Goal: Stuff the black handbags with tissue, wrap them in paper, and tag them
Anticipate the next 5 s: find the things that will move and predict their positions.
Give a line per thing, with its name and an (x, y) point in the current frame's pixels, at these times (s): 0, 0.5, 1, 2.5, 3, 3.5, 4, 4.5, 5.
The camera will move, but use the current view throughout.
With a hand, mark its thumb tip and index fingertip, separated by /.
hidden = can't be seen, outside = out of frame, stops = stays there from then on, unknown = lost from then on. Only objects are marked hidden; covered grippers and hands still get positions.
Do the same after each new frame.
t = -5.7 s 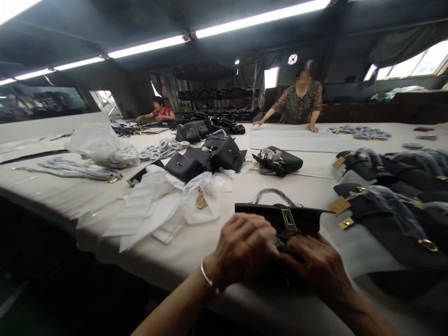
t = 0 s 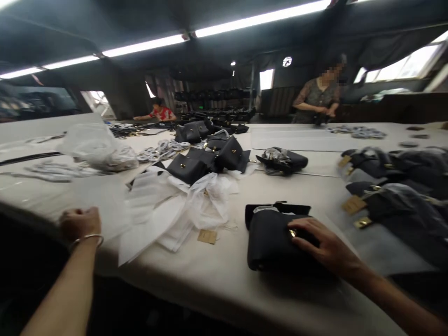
black handbag with gold clasp: (281, 241) (294, 245) (311, 241) (299, 232) (300, 237) (300, 240) (297, 237) (295, 236) (290, 236)
white wrapping sheet: (98, 201) (313, 253) (312, 260) (310, 244) (303, 244) (302, 246) (301, 245) (297, 241) (301, 245)
left hand: (94, 207)/(88, 204) (319, 271)/(316, 262) (295, 246)/(299, 231) (293, 237)/(295, 235) (292, 241)/(293, 233) (295, 243)/(291, 245) (294, 245)/(292, 242) (315, 264)/(302, 243) (316, 264)/(300, 243)
right hand: (297, 239)/(291, 229) (361, 208)/(322, 206) (310, 234)/(307, 230) (299, 223)/(293, 212) (297, 233)/(293, 234) (297, 236)/(293, 237) (312, 236)/(308, 237) (310, 233)/(311, 239) (276, 200)/(278, 203)

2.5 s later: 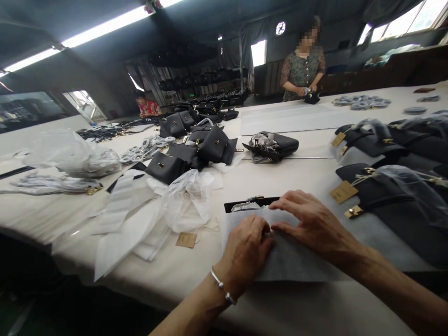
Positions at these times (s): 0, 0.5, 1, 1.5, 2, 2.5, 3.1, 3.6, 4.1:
black handbag with gold clasp: (270, 237) (273, 240) (273, 243) (268, 242) (267, 241) (264, 238) (263, 251) (263, 251) (267, 255)
white wrapping sheet: (283, 247) (278, 245) (278, 246) (276, 248) (271, 243) (276, 246) (268, 254) (264, 250) (266, 255)
left hand: (267, 239)/(268, 238) (267, 242)/(268, 234) (270, 245)/(266, 246) (269, 248)/(267, 244) (288, 269)/(276, 245) (290, 269)/(276, 244) (291, 269)/(279, 247) (289, 264)/(271, 236) (291, 266)/(267, 242)
right hand: (273, 223)/(267, 211) (272, 233)/(270, 233) (273, 236)/(270, 236) (286, 237)/(284, 238) (285, 233)/(288, 238) (255, 195)/(258, 198) (260, 219)/(256, 217) (274, 231)/(268, 228) (279, 243)/(272, 242)

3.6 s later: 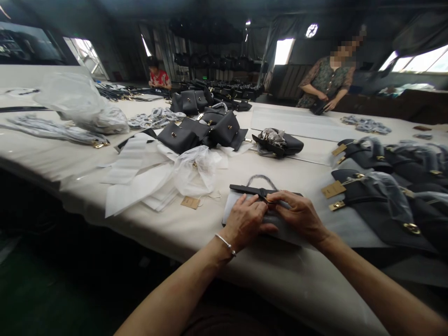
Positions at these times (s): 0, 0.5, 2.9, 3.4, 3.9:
black handbag with gold clasp: (263, 213) (266, 216) (283, 197) (278, 201) (275, 204)
white wrapping sheet: (260, 217) (261, 220) (272, 213) (266, 217) (261, 220)
brown cardboard hang tag: (190, 202) (190, 202) (190, 202) (191, 202) (199, 204)
left hand: (280, 228)/(268, 208) (281, 229)/(264, 212) (245, 220)/(234, 182) (198, 201)/(195, 200) (202, 200)/(201, 204)
right hand: (273, 202)/(268, 200) (275, 212)/(268, 212) unknown

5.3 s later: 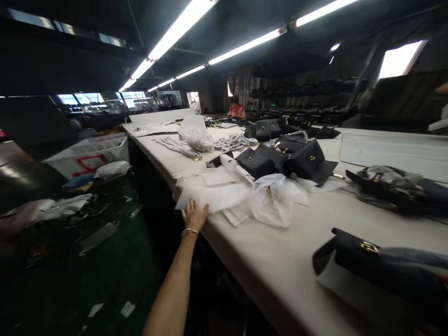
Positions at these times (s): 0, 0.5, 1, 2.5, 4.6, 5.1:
black handbag with gold clasp: (385, 280) (385, 280) (385, 280) (385, 280) hidden outside
black handbag with gold clasp: (395, 191) (395, 191) (395, 191) (395, 191) (395, 191) (410, 188)
white wrapping sheet: (210, 197) (226, 192) (222, 193) stops
left hand: (207, 202)/(195, 196) (226, 199)/(221, 193) (207, 187)/(206, 183) (375, 256)/(367, 259) unknown

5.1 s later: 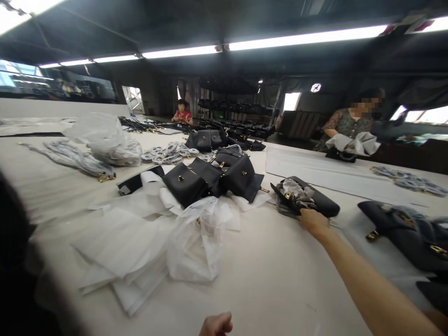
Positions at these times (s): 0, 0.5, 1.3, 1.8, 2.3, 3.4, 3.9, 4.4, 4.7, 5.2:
black handbag with gold clasp: (307, 199) (287, 275) outside outside outside (264, 330) outside outside outside outside
white wrapping sheet: (122, 245) (122, 245) (122, 245) (122, 245) (122, 245) (90, 254) (62, 259) outside outside outside
right hand: (297, 216)/(300, 217) (272, 223)/(274, 235) outside (273, 289)/(281, 315) (269, 283)/(272, 303) (259, 289)/(256, 291) (259, 291)/(256, 300) unknown

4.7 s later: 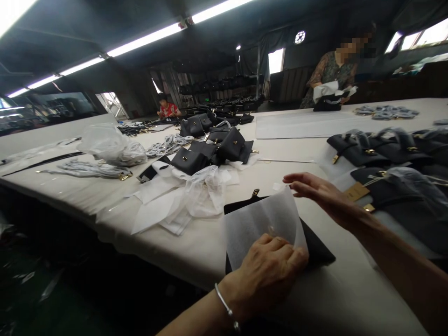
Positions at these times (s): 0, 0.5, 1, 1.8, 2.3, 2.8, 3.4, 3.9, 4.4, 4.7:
black handbag with gold clasp: (279, 241) (266, 233) (265, 238) (265, 237) (260, 218) (262, 232) (267, 236) (261, 225) (251, 217) (254, 224)
white wrapping sheet: (265, 231) (266, 235) (266, 242) (272, 242) (259, 223) (270, 236) (276, 239) (267, 231) (243, 223) (250, 231)
left hand: (296, 264)/(303, 259) (261, 238)/(268, 235) (262, 219)/(256, 205) (270, 236)/(268, 234) (271, 240)/(268, 233) (289, 259)/(276, 245) (284, 254)/(273, 237) (268, 228)/(258, 219) (269, 231)/(265, 220) (276, 236)/(269, 222)
right hand: (293, 183)/(282, 180) (271, 228)/(268, 227) (272, 233)/(270, 231) (272, 233)/(273, 237) unknown

